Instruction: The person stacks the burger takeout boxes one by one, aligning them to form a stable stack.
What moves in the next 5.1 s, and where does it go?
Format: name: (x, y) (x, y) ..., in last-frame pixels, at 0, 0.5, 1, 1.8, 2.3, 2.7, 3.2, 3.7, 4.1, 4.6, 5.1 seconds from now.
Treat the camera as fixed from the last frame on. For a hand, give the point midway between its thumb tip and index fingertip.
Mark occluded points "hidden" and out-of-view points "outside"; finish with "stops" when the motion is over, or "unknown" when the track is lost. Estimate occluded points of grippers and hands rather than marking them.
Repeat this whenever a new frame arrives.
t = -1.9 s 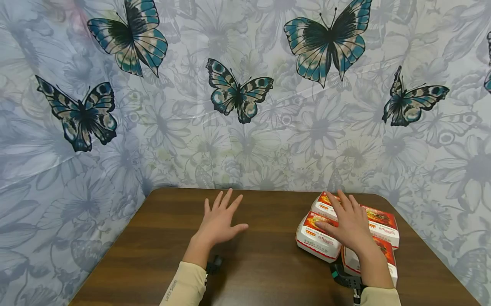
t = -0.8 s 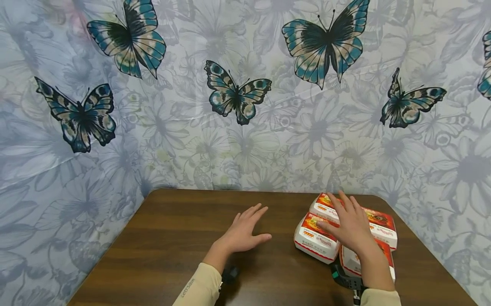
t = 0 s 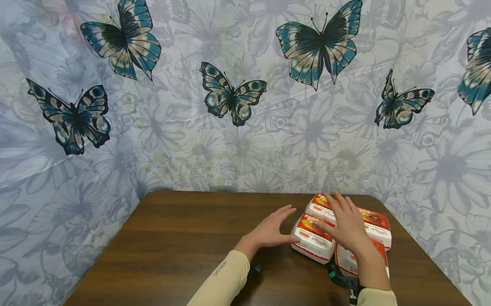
red and white burger box: (313, 238) (313, 238) (313, 239) (310, 241) (299, 243) (286, 241) (274, 239) (266, 236) (264, 236) (263, 235) (265, 232)
red and white burger box: (362, 263) (362, 263) (362, 263) (362, 263) (362, 263) (362, 263) (362, 263) (362, 263) (361, 262) (355, 260) (343, 244)
left hand: (299, 224) (306, 225) (311, 229) (308, 233) (297, 234) (285, 234) (272, 233) (262, 231) (261, 230) stops
right hand: (321, 210) (318, 210) (315, 211) (315, 214) (327, 214) (336, 216) (353, 228) (366, 242) (369, 248) (362, 248) (347, 236)

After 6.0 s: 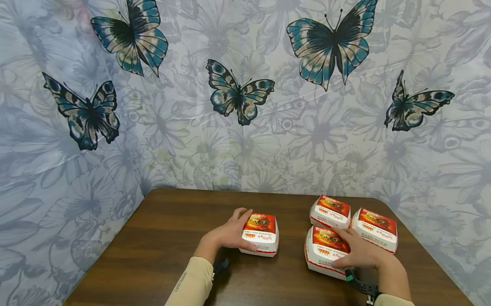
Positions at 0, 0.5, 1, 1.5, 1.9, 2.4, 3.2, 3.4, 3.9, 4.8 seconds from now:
red and white burger box: (259, 235) (257, 239) (262, 241) (269, 242) stops
red and white burger box: (328, 252) (321, 246) (312, 230) (299, 224) (291, 223) (285, 225) (275, 226) stops
left hand: (255, 229) (251, 231) (256, 235) (262, 237) (263, 237) unknown
right hand: (333, 245) (323, 241) (316, 227) (305, 223) (296, 224) (290, 225) (280, 224) stops

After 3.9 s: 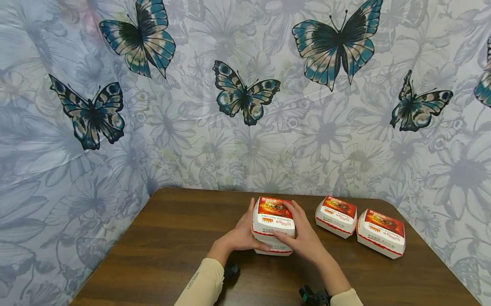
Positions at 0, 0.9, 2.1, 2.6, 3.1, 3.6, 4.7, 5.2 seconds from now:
right hand: (278, 218) (280, 221) (282, 219) (294, 212) (316, 204) (334, 206) (344, 215) (344, 217)

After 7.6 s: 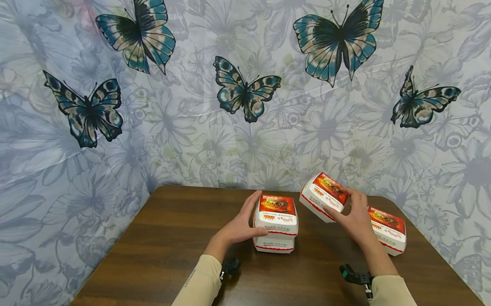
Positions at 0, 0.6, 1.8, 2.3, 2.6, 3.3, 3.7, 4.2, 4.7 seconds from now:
red and white burger box: (324, 197) (312, 190) (282, 195) (280, 197) stops
right hand: (335, 200) (324, 193) (293, 194) (291, 194) (291, 194) (289, 195) (289, 195) (289, 195) (300, 193)

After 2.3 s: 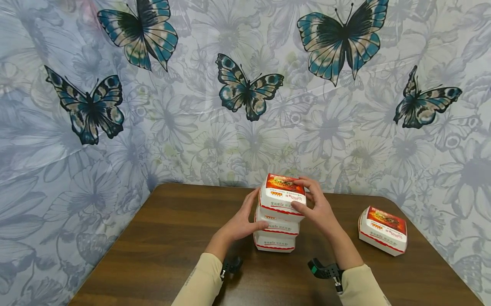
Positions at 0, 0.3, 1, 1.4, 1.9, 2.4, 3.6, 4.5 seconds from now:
left hand: (265, 205) (266, 205) (266, 205) (265, 204) (261, 196) stops
right hand: (293, 193) (293, 193) (291, 194) (291, 194) (291, 194) (302, 192) (393, 200) (394, 219)

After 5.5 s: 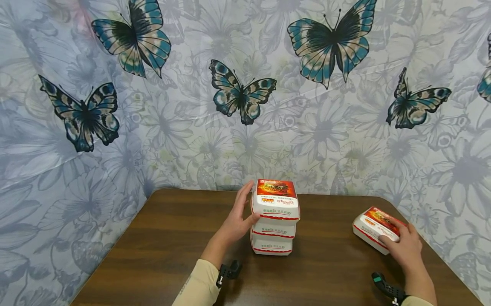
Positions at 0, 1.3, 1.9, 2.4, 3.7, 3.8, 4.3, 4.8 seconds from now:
red and white burger box: (377, 230) (369, 218) (361, 208) (349, 197) (332, 185) (330, 185) (316, 178) (292, 178)
right hand: (389, 228) (382, 218) (373, 208) (362, 199) (350, 189) (348, 188) (335, 181) (309, 175)

